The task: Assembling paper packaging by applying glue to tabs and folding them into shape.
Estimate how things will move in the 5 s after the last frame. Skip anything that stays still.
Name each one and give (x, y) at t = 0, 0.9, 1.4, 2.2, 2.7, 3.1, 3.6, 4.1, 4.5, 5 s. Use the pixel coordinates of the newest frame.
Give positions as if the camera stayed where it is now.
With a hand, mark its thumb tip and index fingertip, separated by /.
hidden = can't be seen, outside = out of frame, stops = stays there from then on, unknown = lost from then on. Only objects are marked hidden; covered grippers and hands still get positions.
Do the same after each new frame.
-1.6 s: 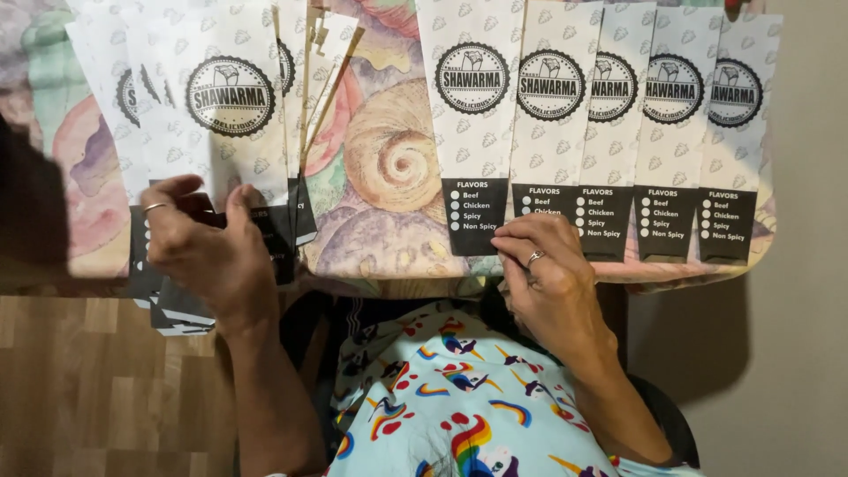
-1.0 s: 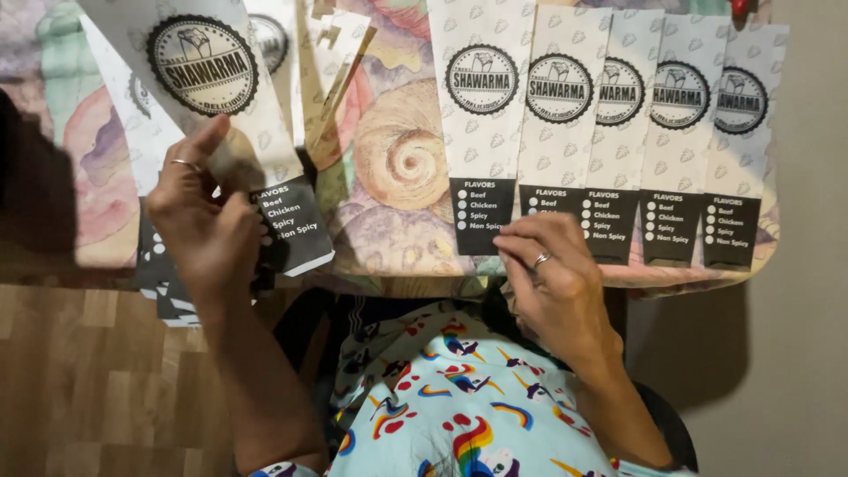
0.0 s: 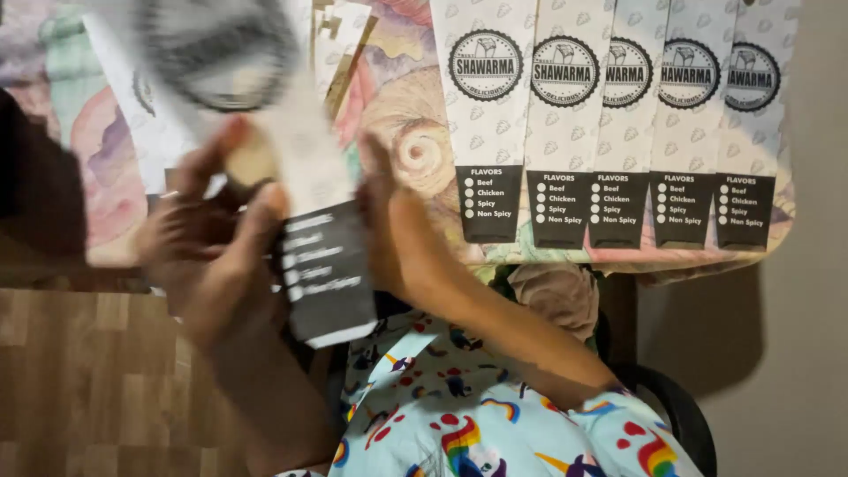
white and black shawarma paper sleeve: (272, 139) (430, 122) (430, 122) (429, 124) (428, 121) (436, 118) stops
white and black shawarma paper sleeve: (300, 118) (266, 124) (266, 124) (266, 124) (266, 124) (259, 123) (266, 117) (305, 140) (367, 122) (371, 125)
white and black shawarma paper sleeve: hidden hidden hidden hidden hidden hidden hidden (229, 103) (243, 99) (253, 97)
left hand: (278, 182)/(230, 129) (423, 141)/(404, 107) (432, 241)/(429, 237) (422, 234)/(416, 243) (402, 238)/(411, 235) (290, 173)/(200, 164) (264, 170)/(217, 151) (288, 186)/(270, 192) (319, 173)/(321, 166) (360, 249)/(369, 240)
right hand: (369, 137)/(365, 214) (453, 250)/(455, 237) (443, 238)/(443, 240) (441, 233)/(448, 242) (454, 239)/(451, 238) (454, 235)/(449, 236) (450, 235)/(444, 230) (329, 223)/(345, 176) (380, 180)/(415, 128) (385, 211)/(388, 208)

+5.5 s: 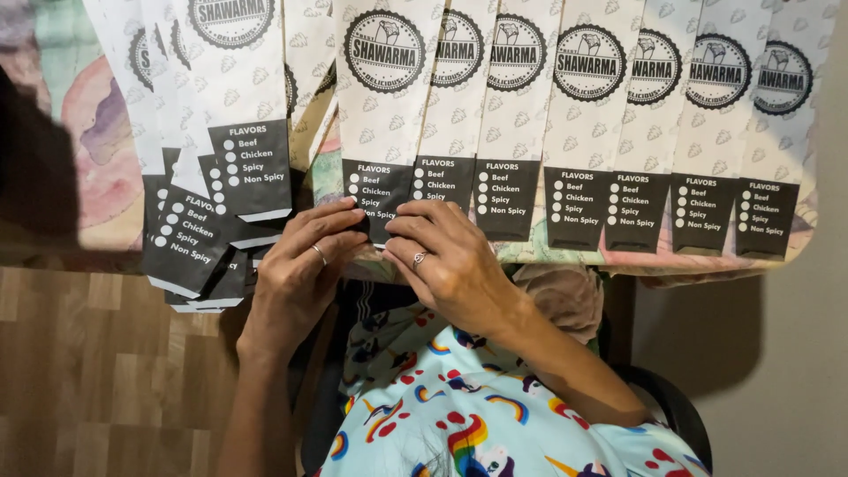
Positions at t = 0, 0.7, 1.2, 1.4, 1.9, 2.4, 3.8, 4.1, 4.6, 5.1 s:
white and black shawarma paper sleeve: (380, 113) (382, 115) (386, 109) (391, 108) (433, 109) stops
left hand: (360, 240)/(368, 236) (358, 229)/(353, 229) (381, 238)/(360, 213) (355, 235)/(357, 213) (340, 244)/(366, 211) (488, 268)/(495, 259) (728, 236)/(722, 259) (723, 254)/(729, 246) (720, 276)/(745, 234) (752, 258)/(751, 228)
right hand: (384, 248)/(388, 247) (392, 237)/(398, 241) (400, 235)/(394, 236) (410, 236)/(400, 234) (770, 6)/(762, 32) (720, 18)/(755, 4) outside outside outside outside

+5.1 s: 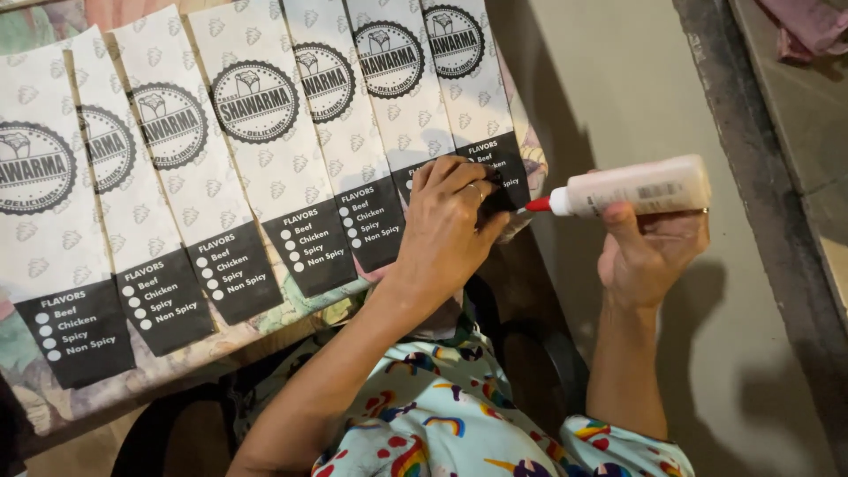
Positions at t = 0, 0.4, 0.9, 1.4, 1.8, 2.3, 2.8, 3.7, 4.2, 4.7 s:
white glue bottle with red nozzle: (629, 189) (598, 194) (659, 194) (565, 198) (518, 214) (558, 212) (567, 204) (437, 234) (505, 219) (459, 230)
left hand: (505, 216)/(490, 190) (494, 203)/(485, 197) (473, 195)/(495, 190) (441, 240)/(429, 220) (438, 250)/(428, 218) (443, 227)/(428, 216) (424, 219)/(429, 224) (378, 270)/(379, 227) (387, 252)/(375, 238) (358, 244)/(375, 243)
right hand: (613, 204)/(635, 187) (568, 214)/(612, 182) (649, 205)/(678, 172) (548, 224)/(593, 187) (486, 238)/(525, 201) (523, 233)/(580, 194) (557, 225)/(596, 194) (414, 263)/(452, 213) (474, 244)/(536, 191) (424, 254)/(477, 205)

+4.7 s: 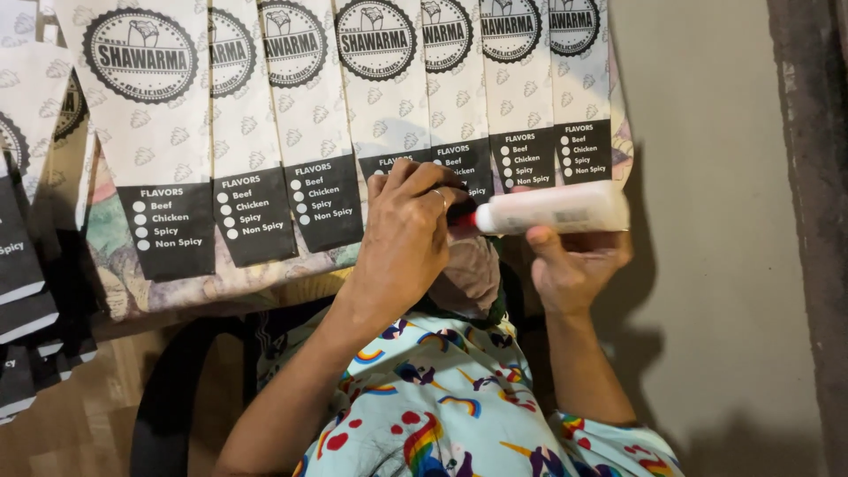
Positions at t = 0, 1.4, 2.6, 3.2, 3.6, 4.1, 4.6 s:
white glue bottle with red nozzle: (551, 211) (508, 210) (521, 215) (374, 236) (463, 219) (405, 230) (460, 209)
left hand: (442, 209)/(460, 210) (405, 248)/(396, 207) (326, 227)/(326, 229) (327, 273)/(320, 233) (325, 243)/(318, 234) (296, 241)/(316, 243) (240, 240)/(237, 243)
right hand: (513, 228)/(573, 190) (493, 230)/(540, 190) (515, 229)/(573, 182) (354, 267)/(377, 242) (454, 238)/(504, 194) (364, 260)/(425, 209) (459, 231)/(511, 183)

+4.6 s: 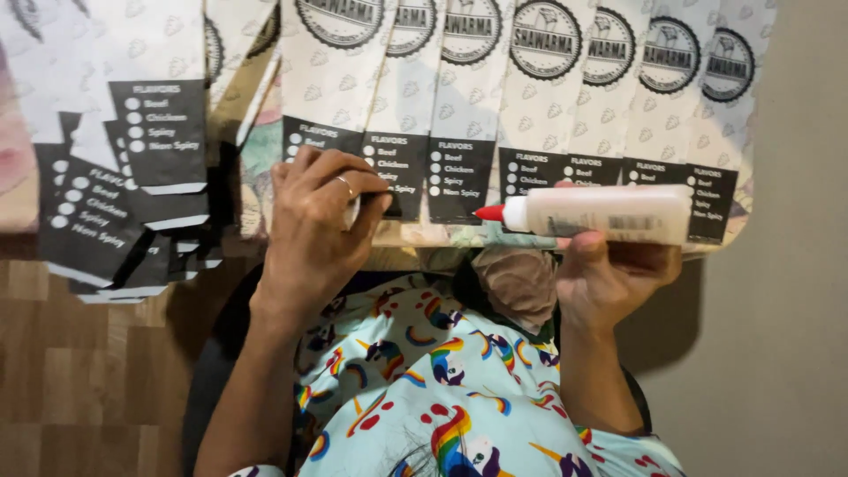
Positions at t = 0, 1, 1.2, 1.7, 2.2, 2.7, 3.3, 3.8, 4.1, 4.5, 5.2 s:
white glue bottle with red nozzle: (596, 215) (518, 203) (497, 210) (496, 214) (488, 197) (377, 190) (408, 193) (434, 186) (407, 195) (359, 184) (352, 179)
left hand: (385, 190)/(385, 193) (379, 213)/(378, 198) (381, 208)/(379, 198) (344, 206)/(379, 196) (305, 198)/(301, 177) (290, 222)/(307, 177) (287, 220)/(307, 173) (306, 200)/(305, 174) (303, 194)/(300, 177) (274, 192)/(295, 173) (273, 193)/(299, 162)
right hand: (590, 235)/(658, 201) (513, 226)/(599, 190) (485, 239)/(562, 224) (484, 231)/(540, 193) (488, 223)/(554, 201) (374, 217)/(409, 173) (405, 216)/(443, 176) (433, 210)/(492, 154) (402, 218)/(449, 178) (355, 209)/(387, 170) (341, 211)/(379, 164)

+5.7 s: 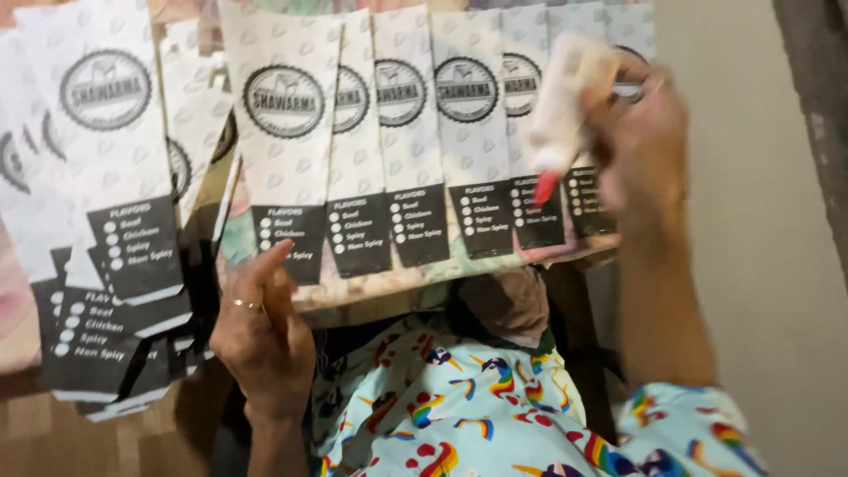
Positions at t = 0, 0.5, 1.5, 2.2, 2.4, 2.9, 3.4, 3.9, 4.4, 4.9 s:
white glue bottle with red nozzle: (567, 106) outside outside outside hidden hidden hidden hidden hidden hidden
left hand: (267, 279)/(287, 247) (364, 230)/(356, 239) (508, 224)/(492, 221) (675, 225)/(667, 202) (675, 221)/(664, 197) (669, 219)/(656, 209) (628, 215)/(620, 221) (614, 220)/(621, 207) (624, 217)/(624, 199) (618, 224)/(630, 203)
right hand: (583, 90)/(610, 66) outside outside (684, 214)/(687, 199) (678, 215)/(684, 203) (679, 214)/(681, 211) (669, 200)/(684, 201) (676, 189)/(690, 182) (671, 192)/(687, 179) (671, 192)/(683, 184)

